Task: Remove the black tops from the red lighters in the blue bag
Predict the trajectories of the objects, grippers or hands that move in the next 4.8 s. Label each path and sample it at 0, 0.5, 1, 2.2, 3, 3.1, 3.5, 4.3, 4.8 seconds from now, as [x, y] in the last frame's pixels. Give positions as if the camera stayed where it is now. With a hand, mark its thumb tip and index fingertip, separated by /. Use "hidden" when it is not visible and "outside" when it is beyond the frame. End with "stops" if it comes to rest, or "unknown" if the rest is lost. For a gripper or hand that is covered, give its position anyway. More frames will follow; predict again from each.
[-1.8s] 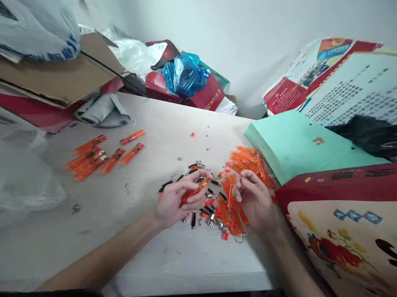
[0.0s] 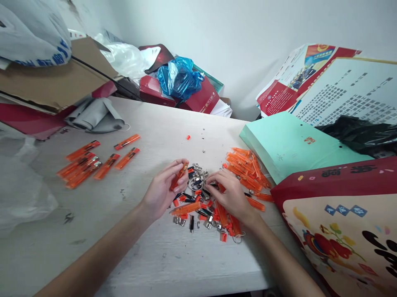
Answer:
orange lighter body: [179, 176] [171, 174] [175, 180] [191, 173] [183, 178] [183, 178] [184, 180] [190, 178] [188, 177]
left hand: [185, 166]/[188, 165] [178, 166]/[177, 169] [182, 167]/[186, 168] [194, 173]/[199, 168] [189, 164]/[190, 178] [190, 165]/[191, 178] [190, 165]/[192, 177] [195, 170]/[200, 171] [192, 169]/[198, 169]
right hand: [206, 185]/[206, 187] [207, 187]/[212, 188] [209, 183]/[211, 177] [220, 175]/[220, 172] [232, 161]/[226, 167] [229, 163]/[224, 170] [216, 178]/[214, 180] [230, 169]/[222, 172] [221, 178]/[215, 178]

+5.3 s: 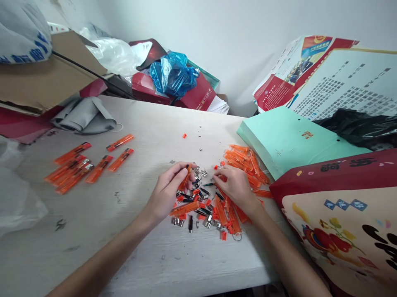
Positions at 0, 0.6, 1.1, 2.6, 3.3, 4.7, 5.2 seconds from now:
orange lighter body: [185, 177] [151, 159] [154, 169] [170, 178] [172, 182] [189, 187] [191, 187]
left hand: [189, 170]/[196, 170] [156, 151]/[162, 149] [166, 152]/[162, 167] [180, 161]/[175, 176] [183, 163]/[177, 179] [199, 185]/[195, 185] [201, 184]/[207, 184]
right hand: [215, 175]/[214, 178] [215, 175]/[216, 179] [216, 177]/[218, 182] [217, 177]/[217, 184] [216, 184]/[216, 187] [209, 182]/[210, 185] [211, 180]/[212, 187]

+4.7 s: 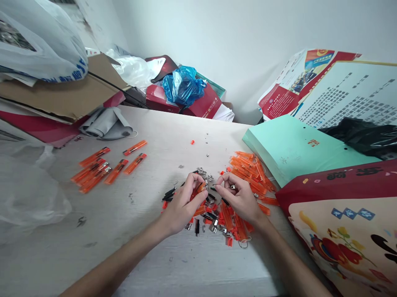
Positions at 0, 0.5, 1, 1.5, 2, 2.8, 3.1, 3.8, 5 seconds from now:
orange lighter body: [198, 191] [200, 191] [203, 197] [204, 198] [204, 200] [202, 192] [196, 192] [172, 178] [174, 176]
small metal lighter lever: [214, 186] [217, 185] [214, 193] [214, 193] [213, 195] [209, 187] hidden hidden hidden
left hand: [207, 189]/[203, 189] [209, 187]/[215, 188] [214, 198]/[210, 195] [214, 200]/[210, 198] [214, 201]/[212, 199] [209, 190]/[214, 186] [200, 176]/[206, 186] [181, 168]/[176, 179] [181, 167]/[175, 179]
right hand: [216, 186]/[218, 189] [219, 184]/[219, 191] [216, 193]/[218, 201] [215, 197]/[218, 203] [215, 198]/[218, 203] [225, 178]/[224, 193] [234, 167]/[233, 179] [253, 166]/[256, 163] [250, 172]/[245, 162]

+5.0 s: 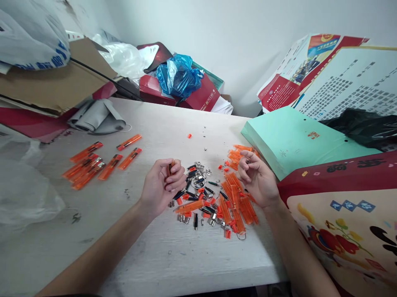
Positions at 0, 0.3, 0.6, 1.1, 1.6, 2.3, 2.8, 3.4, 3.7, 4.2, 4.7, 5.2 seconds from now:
orange lighter body: [169, 171] [167, 170] [167, 170] [169, 170] [176, 169] [183, 174] [182, 174] [183, 174] [183, 173] [181, 176] [191, 182] [198, 183]
red lighter button: hidden hidden hidden hidden hidden [193, 170] [193, 169] [195, 170] [195, 170] [202, 178] [210, 184] [213, 181]
left hand: [177, 162]/[171, 174] [175, 160]/[170, 172] [175, 160]/[170, 173] [178, 161]/[172, 174] [188, 166]/[186, 171] [196, 171]/[194, 172] [195, 170]/[192, 173] [197, 170]/[194, 173] [195, 170]/[194, 173] [202, 174]/[200, 179] [209, 182]/[207, 187] [203, 181]/[205, 192]
right hand: [248, 166]/[244, 155] [248, 162]/[239, 153] [246, 155]/[234, 158] [243, 155]/[242, 172] [232, 166]/[228, 169] [232, 167]/[226, 169] [232, 167]/[226, 168] [231, 167]/[225, 170] [230, 168]/[225, 170] [210, 186]/[212, 177] [208, 188]/[210, 189] [211, 187]/[211, 183]

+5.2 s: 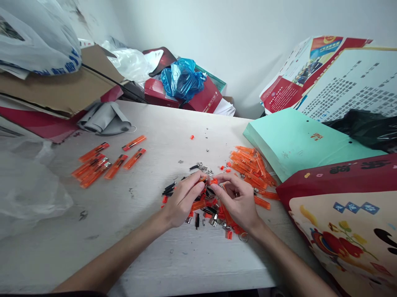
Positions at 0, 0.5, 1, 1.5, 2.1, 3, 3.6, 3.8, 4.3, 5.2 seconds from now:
orange lighter body: [200, 182] [203, 189] [203, 189] [203, 190] [201, 193] [186, 187] [177, 181] [175, 178] [169, 171] [152, 159]
red lighter button: [215, 181] [214, 186] [213, 187] [213, 187] [211, 189] hidden hidden hidden [170, 164] [152, 154]
metal lighter hood: hidden [256, 191] [255, 191] [255, 190] [254, 191] [236, 180] [235, 177] [235, 175] [237, 175] hidden
left hand: [205, 181]/[207, 192] [206, 189]/[211, 194] [205, 188]/[209, 196] [204, 189]/[211, 195] [211, 194]/[210, 196] [192, 178]/[185, 190] [186, 172]/[178, 182] [185, 169]/[178, 181] [174, 161]/[169, 174] [157, 152]/[153, 164]
right hand: [213, 187]/[213, 183] [212, 191]/[209, 186] [212, 191]/[207, 185] [213, 192]/[207, 187] [213, 193]/[207, 188] [232, 174]/[233, 170] [231, 169]/[232, 159] [234, 167]/[234, 161] [236, 177]/[238, 160] [246, 158]/[244, 163]

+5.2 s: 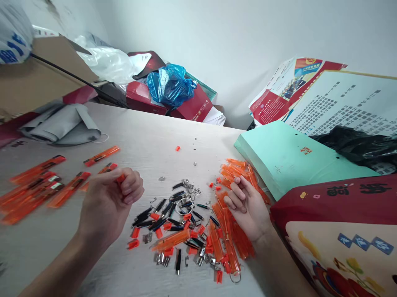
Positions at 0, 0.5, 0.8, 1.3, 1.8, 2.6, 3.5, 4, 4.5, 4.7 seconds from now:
orange lighter body: [120, 183] [126, 189] [127, 197] [127, 200] [126, 192] [133, 195] [138, 198] [135, 193] [146, 199] [146, 207]
red lighter button: [122, 177] [127, 185] [130, 193] [131, 192] [129, 184] [136, 187] [138, 186] [139, 185] [150, 192] [149, 201]
metal lighter hood: hidden hidden hidden [255, 175] [252, 175] [246, 176] [234, 180] [235, 180] [218, 188] [212, 193]
left hand: [130, 173]/[122, 191] [133, 184]/[126, 201] [142, 188]/[131, 206] [138, 188]/[128, 205] [135, 181]/[127, 197] [144, 182]/[135, 199] [153, 186]/[142, 202] [146, 181]/[137, 198] [157, 188]/[147, 208] [154, 196]/[141, 216]
right hand: [240, 176]/[238, 183] [237, 174]/[234, 171] [250, 171]/[243, 182] [261, 169]/[256, 163] [258, 171]/[250, 177] [243, 177]/[244, 172] [231, 183]/[232, 176] [237, 180]/[239, 174] [219, 192]/[218, 187] [213, 199]/[213, 192]

